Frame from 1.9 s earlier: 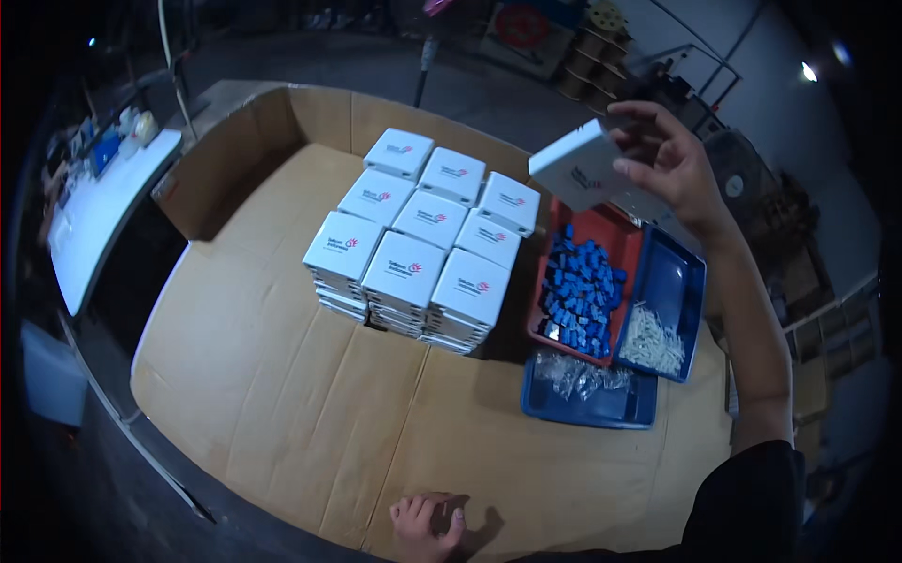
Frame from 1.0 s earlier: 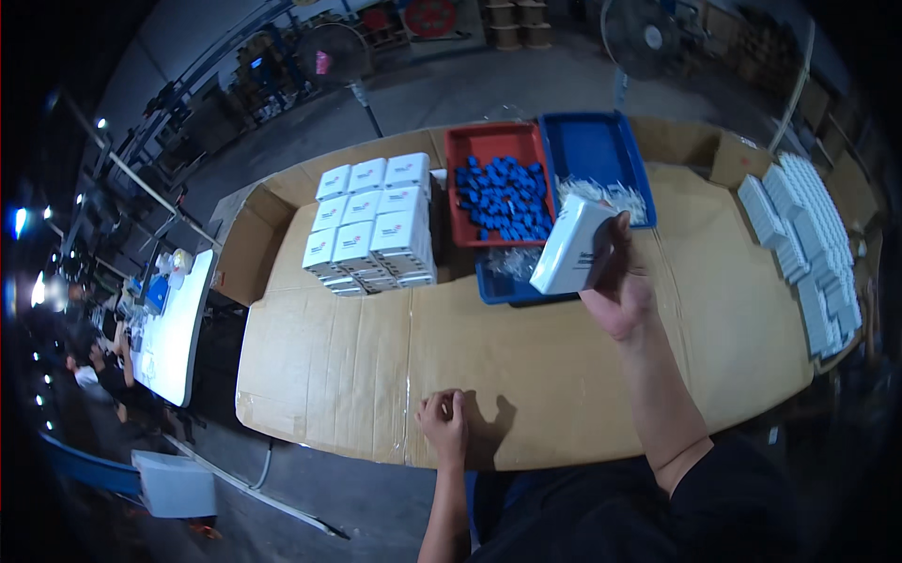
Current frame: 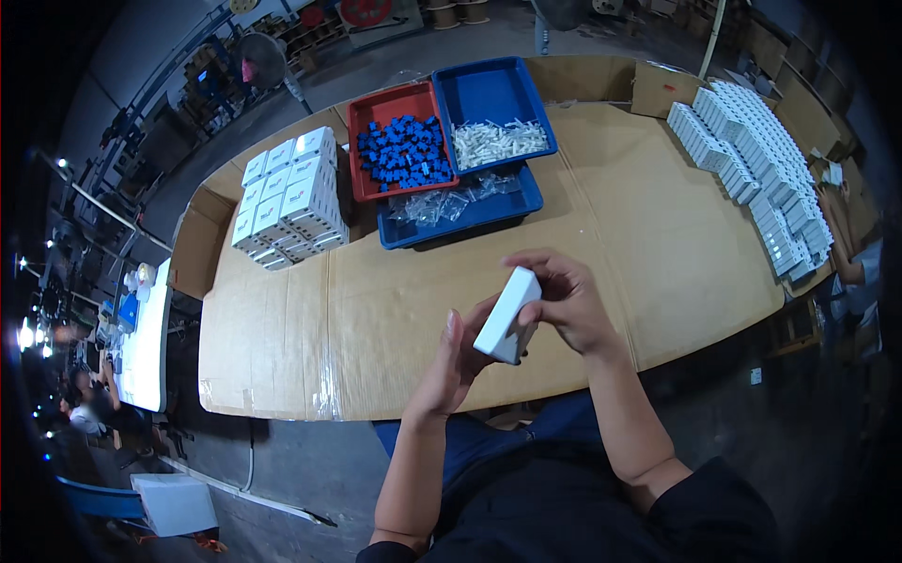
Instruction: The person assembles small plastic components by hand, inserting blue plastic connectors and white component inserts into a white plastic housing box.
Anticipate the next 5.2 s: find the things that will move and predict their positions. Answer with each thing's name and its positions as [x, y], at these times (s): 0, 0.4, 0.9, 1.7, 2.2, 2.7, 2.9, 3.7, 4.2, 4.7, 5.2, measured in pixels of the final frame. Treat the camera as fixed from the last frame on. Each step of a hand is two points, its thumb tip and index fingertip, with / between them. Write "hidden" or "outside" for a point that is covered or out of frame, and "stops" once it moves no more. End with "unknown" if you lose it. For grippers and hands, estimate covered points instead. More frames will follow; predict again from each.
white plastic housing box with logo: [507, 317] [488, 349] [491, 326] [507, 304] [494, 310] [499, 325] [503, 344] [509, 356] [510, 354] [497, 345] [483, 348]
left hand: [448, 311]/[499, 301] [464, 346]/[494, 339] [468, 326]/[493, 328] [506, 309]/[514, 307] [483, 312]/[507, 316] [489, 323]/[504, 324] [489, 335]/[515, 339] [500, 351]/[524, 356] [500, 347]/[523, 351] [497, 345]/[479, 314] [484, 344]/[459, 314]
right hand: [512, 319]/[506, 264] [484, 349]/[486, 297] [489, 345]/[489, 299] [510, 317]/[508, 280] [490, 330]/[495, 285] [496, 351]/[500, 302] [500, 370]/[506, 315] [513, 383]/[512, 331] [519, 376]/[510, 331] [512, 364]/[504, 324] [496, 371]/[490, 339]

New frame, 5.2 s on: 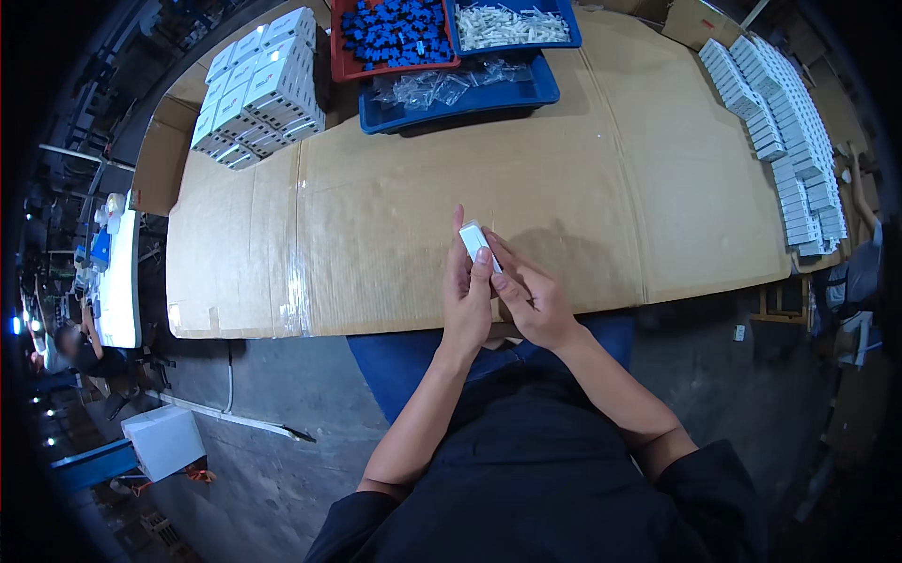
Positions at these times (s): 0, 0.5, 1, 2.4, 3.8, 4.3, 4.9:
white plastic housing box with logo: [481, 251] [483, 260] [495, 262] [471, 276] [485, 266] [505, 309] [497, 287]
left hand: [483, 246]/[455, 208] [488, 269]/[470, 225] [522, 298]/[465, 219] [485, 298]/[456, 237] [452, 278]/[467, 222] [471, 300]/[528, 275] [513, 304]/[456, 243]
right hand: [494, 280]/[490, 241] [505, 286]/[494, 244] [521, 256]/[490, 252] [481, 286]/[472, 252] [505, 329]/[507, 253] [499, 370]/[505, 272] [577, 309]/[495, 244]

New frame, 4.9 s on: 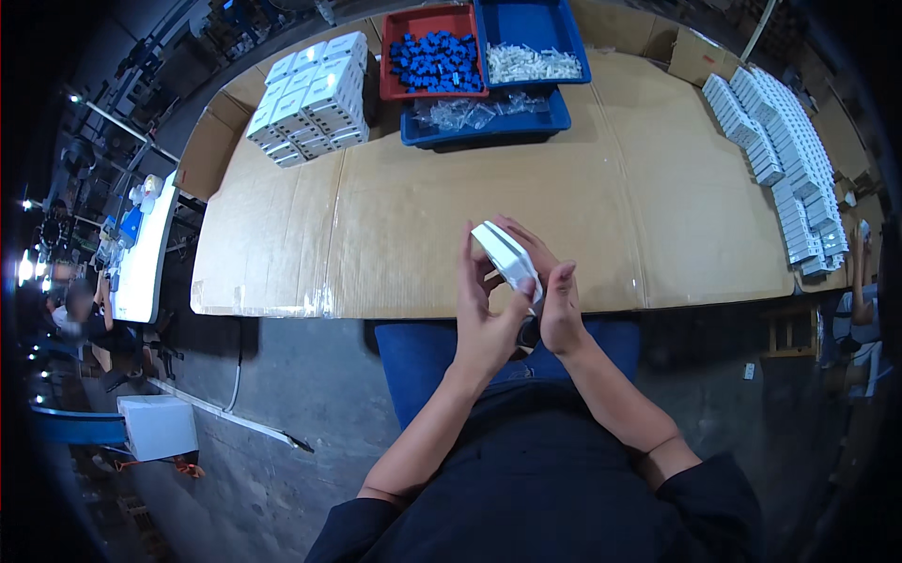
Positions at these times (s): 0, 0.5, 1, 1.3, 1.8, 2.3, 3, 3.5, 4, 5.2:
white plastic housing box with logo: [507, 259] [488, 244] [495, 247] [491, 251] [495, 246] [494, 250] [484, 245] [470, 249] [505, 265] [497, 267]
left hand: [521, 278]/[474, 226] [480, 238]/[489, 231] [489, 240]/[509, 248] [480, 248]/[503, 257] [511, 277]/[473, 215] [472, 244]/[474, 221] [470, 252]/[474, 217] [448, 248]/[452, 214] [504, 278]/[482, 212] [496, 275]/[491, 235]
right hand: [573, 266]/[507, 226] [512, 278]/[502, 233] [520, 268]/[513, 239] [515, 271]/[510, 241] [525, 245]/[505, 245] [503, 270]/[502, 238] [498, 282]/[500, 244] [504, 269]/[493, 239] [533, 246]/[489, 260] [509, 265]/[490, 269]

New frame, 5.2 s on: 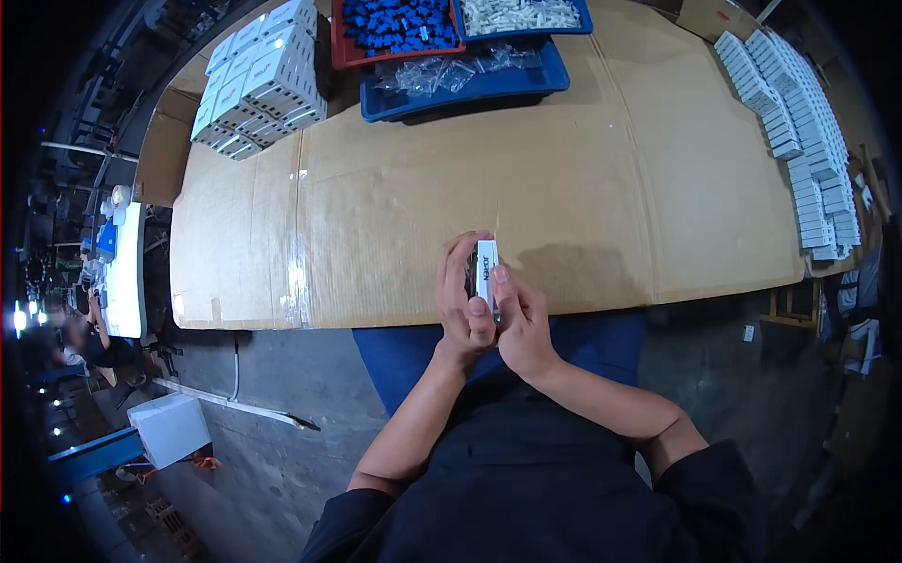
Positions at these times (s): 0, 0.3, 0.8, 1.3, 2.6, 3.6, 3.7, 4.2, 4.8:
white plastic housing box with logo: [486, 277] [485, 287] [489, 285] [490, 260] [482, 252] [462, 253] [461, 257] [482, 252] [470, 248]
left hand: [485, 299]/[478, 235] [473, 312]/[477, 244] [508, 327]/[469, 233] [464, 247]/[495, 236] [490, 257]/[465, 216] [449, 252]/[480, 256] [449, 254]/[480, 258] [503, 288]/[446, 213] [455, 250]/[457, 214]
right hand: [501, 272]/[478, 272] [502, 283]/[476, 264] [522, 269]/[482, 257] [488, 317]/[500, 231] [543, 250]/[502, 216] [489, 276]/[483, 244] [488, 279]/[481, 246] [506, 247]/[488, 241] [481, 282]/[485, 239]

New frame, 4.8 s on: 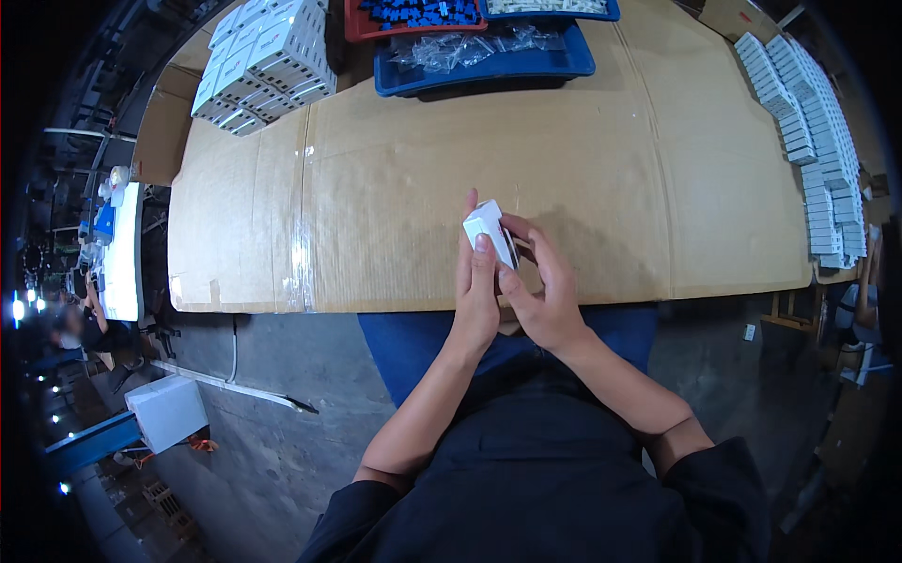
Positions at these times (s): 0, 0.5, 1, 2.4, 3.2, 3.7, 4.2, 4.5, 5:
white plastic housing box with logo: [490, 234] [494, 247] [492, 252] [482, 254] [498, 251] [503, 287] [522, 269] [529, 251] [494, 213]
left hand: [476, 235]/[476, 197] [485, 258]/[482, 199] [483, 265]/[474, 204] [498, 290]/[470, 219] [516, 285]/[472, 218] [450, 249]/[513, 252] [479, 235]/[537, 233] [485, 236]/[534, 229] [487, 209]/[481, 177]
right hand: [501, 270]/[506, 224] [511, 283]/[513, 230] [523, 237]/[493, 253] [493, 270]/[482, 246] [517, 256]/[496, 263] [497, 333]/[500, 243] [511, 320]/[518, 224] [532, 305]/[527, 214] [544, 247]/[531, 193]

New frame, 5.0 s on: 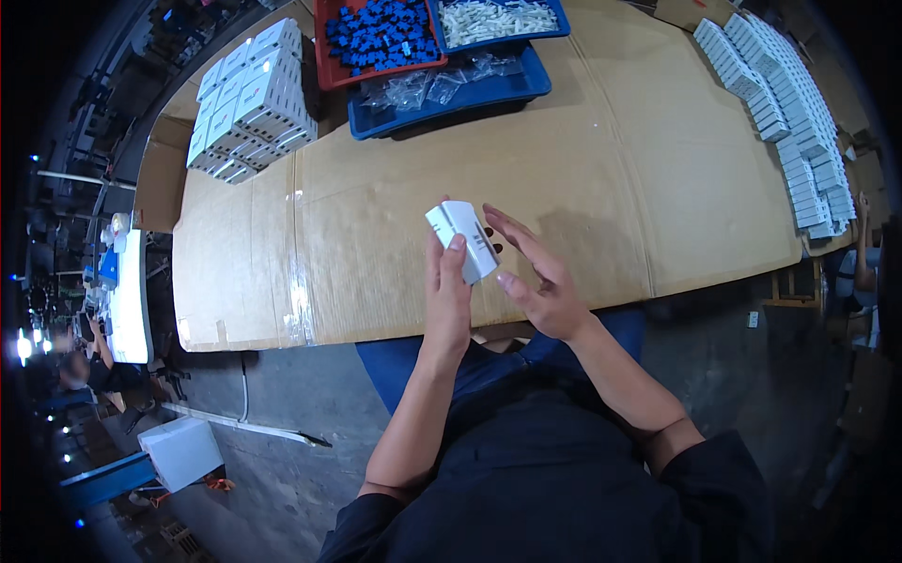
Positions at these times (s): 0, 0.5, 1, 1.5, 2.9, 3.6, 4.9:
white plastic housing box with logo: [462, 239] [467, 240] [471, 239] [469, 244] [493, 254] [449, 264] [481, 255]
left hand: [453, 236]/[449, 206] [462, 243]/[460, 223] [467, 238]/[473, 223] [468, 245]/[477, 233] [493, 281]/[456, 208] [415, 296]/[428, 217] [449, 250]/[466, 216]
right hand: [509, 264]/[493, 216] [495, 274]/[489, 233] [500, 268]/[492, 236] [501, 269]/[490, 239] [498, 259]/[492, 232] [470, 302]/[460, 253] [492, 281]/[494, 245]

